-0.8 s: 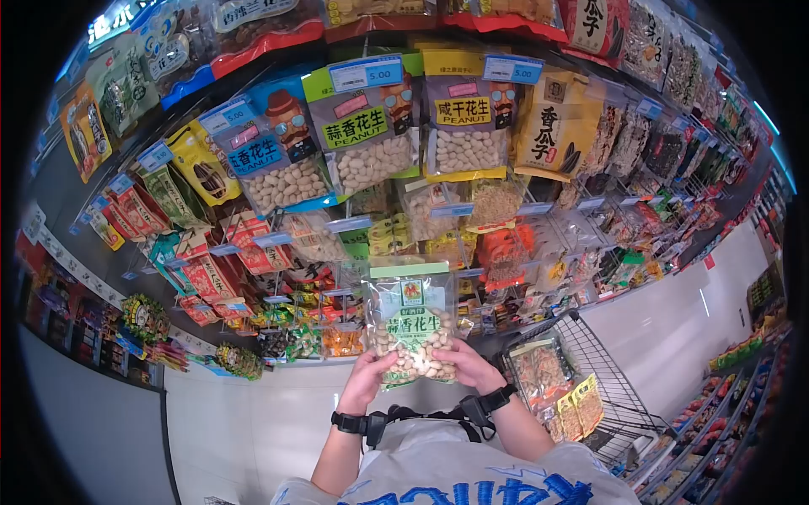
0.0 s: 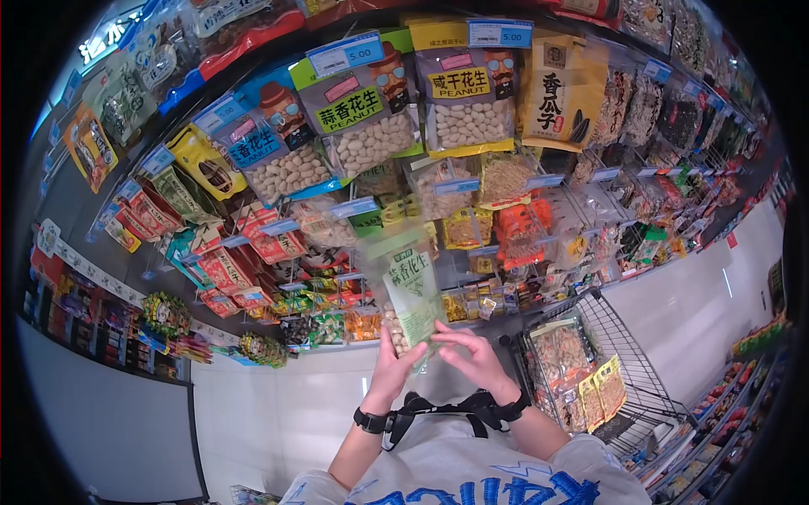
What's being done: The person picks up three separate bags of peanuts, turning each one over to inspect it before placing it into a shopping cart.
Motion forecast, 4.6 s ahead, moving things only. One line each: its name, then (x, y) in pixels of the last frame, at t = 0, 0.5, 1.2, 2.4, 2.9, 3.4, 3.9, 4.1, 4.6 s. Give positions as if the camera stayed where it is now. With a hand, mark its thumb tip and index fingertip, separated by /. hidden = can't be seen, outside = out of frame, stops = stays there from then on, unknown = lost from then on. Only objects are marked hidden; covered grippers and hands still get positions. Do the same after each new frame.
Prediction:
clear and light-green bag of garlic peanuts: (407, 293) (387, 309) (396, 284) (399, 298) (403, 303) (400, 300) (392, 299) (393, 316) (401, 321)
left hand: (422, 344)/(407, 319) (372, 352)/(382, 332) (403, 346)/(385, 312) (369, 339)/(384, 319) (371, 333)/(392, 322) (369, 328)/(397, 319) (383, 341)/(375, 317) (382, 342)/(372, 320) (386, 347)/(379, 325)
right hand: (444, 354)/(437, 333) (425, 349)/(415, 331) (419, 346)/(421, 322) (437, 335)/(430, 311) (438, 332)/(429, 305) (435, 328)/(425, 306) (426, 341)/(422, 309) (432, 339)/(425, 314) (432, 346)/(433, 302)

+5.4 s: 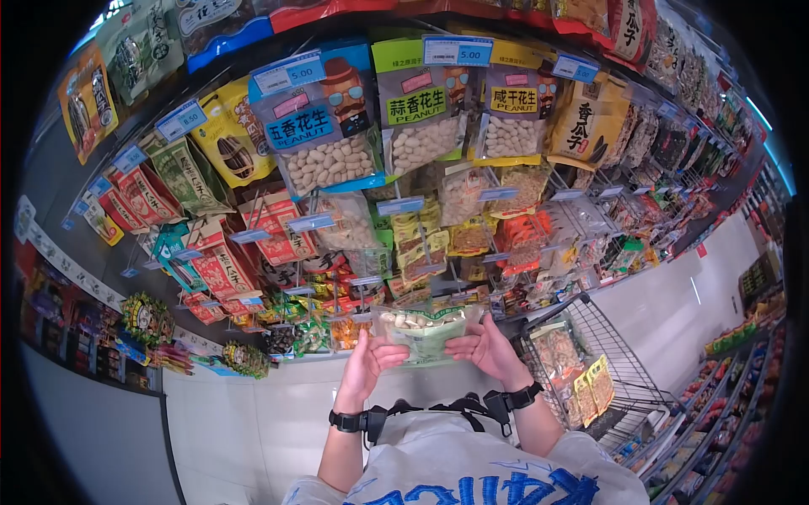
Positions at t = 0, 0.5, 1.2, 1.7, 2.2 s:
clear and light-green bag of garlic peanuts: (427, 333) (403, 330) (523, 323) (584, 338) (598, 340)
left hand: (360, 330)/(393, 342) (377, 354)/(376, 337) (507, 352)/(509, 350) (578, 352)/(578, 350) (587, 351)/(586, 348)
right hand: (491, 312)/(457, 329) (447, 358)/(448, 332) (545, 346)/(534, 339) (591, 358)/(583, 355) (606, 352)/(603, 351)

